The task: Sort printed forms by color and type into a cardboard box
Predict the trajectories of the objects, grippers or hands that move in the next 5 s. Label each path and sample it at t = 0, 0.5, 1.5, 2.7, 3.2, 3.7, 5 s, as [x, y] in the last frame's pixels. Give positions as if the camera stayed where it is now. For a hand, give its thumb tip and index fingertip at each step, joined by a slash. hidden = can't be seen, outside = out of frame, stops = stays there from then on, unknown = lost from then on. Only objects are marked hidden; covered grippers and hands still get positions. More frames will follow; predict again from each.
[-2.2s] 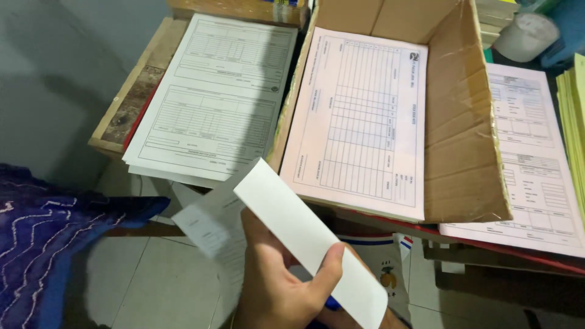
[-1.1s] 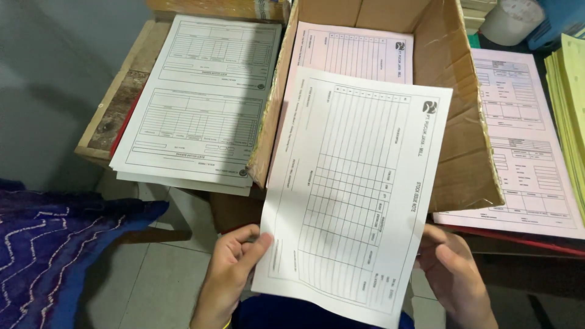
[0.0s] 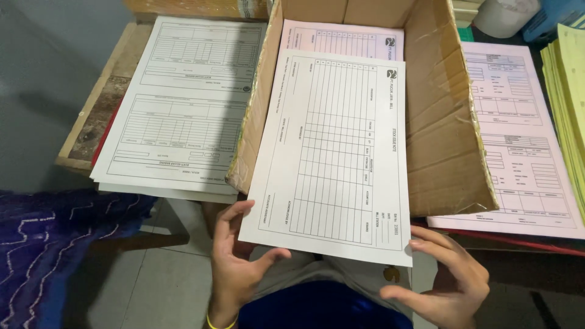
white stock issue form: [334, 151] [342, 112] stops
yellow form with emblem: [571, 101] [571, 101] [571, 101] outside outside outside [338, 128]
left hand: [287, 252]/[250, 203] [284, 213]/[224, 205] unknown
right hand: [379, 287]/[413, 242] [398, 219]/[421, 231] outside outside outside outside [363, 217]/[367, 172]

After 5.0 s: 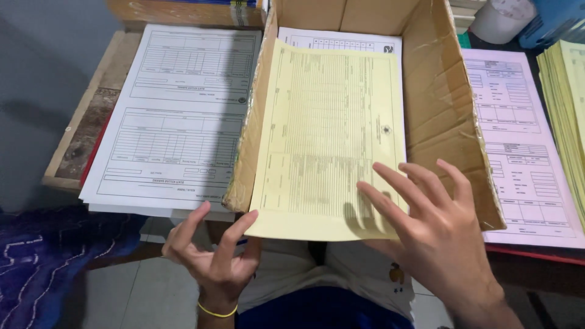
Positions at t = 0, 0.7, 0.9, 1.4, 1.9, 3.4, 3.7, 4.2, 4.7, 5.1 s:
yellow form with emblem: [331, 142] [341, 123] [341, 123] [341, 123] [341, 123] [341, 123] [341, 123] hidden hidden hidden
pink docket form: [507, 142] [507, 142] [507, 142] [528, 156] [506, 157] [337, 146] [334, 141] [333, 132] stops
white two-part goods issue form: [178, 110] [178, 110] [178, 110] [178, 110] [178, 110] [178, 110] [178, 110] [178, 110] [196, 120] [201, 230]
left hand: [254, 229]/[251, 216] [282, 225]/[222, 202] [276, 230]/[215, 204] [278, 229]/[219, 199] [277, 231]/[222, 199] [284, 256]/[220, 203] [298, 244]/[223, 203] [220, 212]/[175, 174] [151, 207]/[121, 193] [286, 280]/[238, 245]
right hand: [359, 235]/[361, 191] [522, 233]/[531, 218] [481, 238]/[488, 211] outside [532, 221]/[536, 208] [346, 273]/[355, 219] [385, 258]/[397, 195] [384, 237]/[413, 193] [397, 228]/[426, 178] [364, 301]/[379, 229]

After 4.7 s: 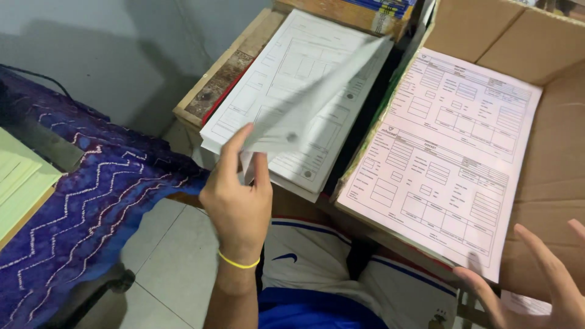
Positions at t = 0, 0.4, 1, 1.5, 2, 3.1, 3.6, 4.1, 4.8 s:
white two-part goods issue form: [311, 101] [284, 193] [386, 228] [421, 185] [430, 147] stops
yellow form with emblem: outside outside outside outside outside outside outside [534, 229] [432, 159]
left hand: [261, 155]/[248, 134] [357, 261]/[320, 214] [428, 248]/[425, 184] [383, 263]/[390, 253] [343, 219]/[297, 166] unknown
right hand: [467, 269]/[526, 229] [420, 317]/[465, 254] [412, 291]/[397, 285] outside/[488, 275] [458, 267]/[541, 301] outside outside outside [461, 278]/[499, 287]

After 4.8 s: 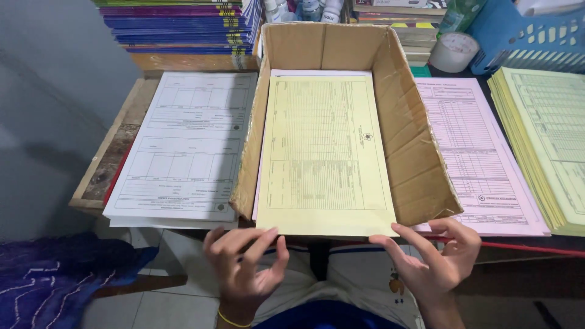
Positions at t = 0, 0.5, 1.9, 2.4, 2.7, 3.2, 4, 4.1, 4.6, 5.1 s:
pink checklist form: [471, 154] [471, 154] [492, 154] [372, 149] [319, 157] [319, 165] [320, 141] stops
left hand: [283, 236]/[269, 231] [273, 223]/[225, 209] [266, 223]/[227, 212] [252, 232]/[229, 210] [252, 270]/[220, 210] [278, 246]/[231, 200] [279, 229]/[239, 216] [279, 228]/[238, 221] [274, 232]/[233, 236] [266, 226]/[246, 228]
right hand: [376, 233]/[399, 226] [372, 240]/[436, 219] [548, 219]/[535, 197] [331, 246]/[326, 231] [284, 241]/[275, 229] [374, 262]/[438, 189] [360, 245]/[412, 189] [374, 244]/[440, 191] [380, 241]/[418, 253] [385, 233]/[410, 258]

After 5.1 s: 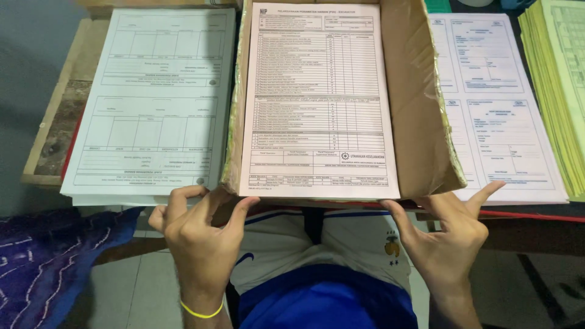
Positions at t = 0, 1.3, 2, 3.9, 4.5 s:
white two-part form with wide columns: [155, 96] [192, 103] [262, 194] [354, 136] [326, 96]
left hand: [258, 195]/[236, 198] [190, 175]/[141, 168] [346, 196]/[337, 193] [309, 216]/[325, 203] [293, 208]/[218, 171]
right hand: [387, 196]/[412, 220] [400, 183]/[419, 168] [357, 250]/[389, 200] [409, 259]/[386, 231] [390, 202]/[458, 174]

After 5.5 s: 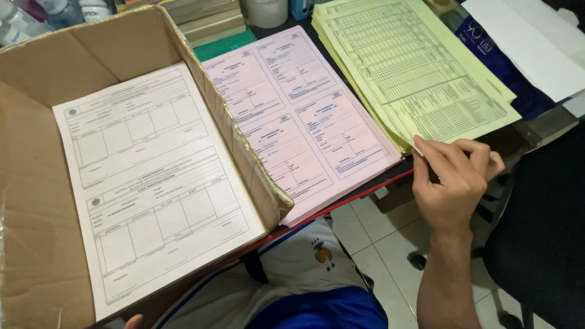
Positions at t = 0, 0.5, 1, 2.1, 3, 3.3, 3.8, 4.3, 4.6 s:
yellow form with dense grid: [416, 69] [402, 112] [272, 149] [176, 202] [168, 165] stops
pink four-panel form: [292, 114] [292, 114] [292, 114] [292, 114] [292, 114] [292, 114] [298, 115] [321, 114] [206, 190]
right hand: [416, 144]/[414, 140] [381, 188]/[373, 189] [255, 278]/[245, 267] [231, 290]/[227, 243] [274, 255]/[313, 176] [322, 207]/[320, 168] [352, 186]/[339, 179] [387, 145]/[405, 131] [306, 240]/[275, 236]

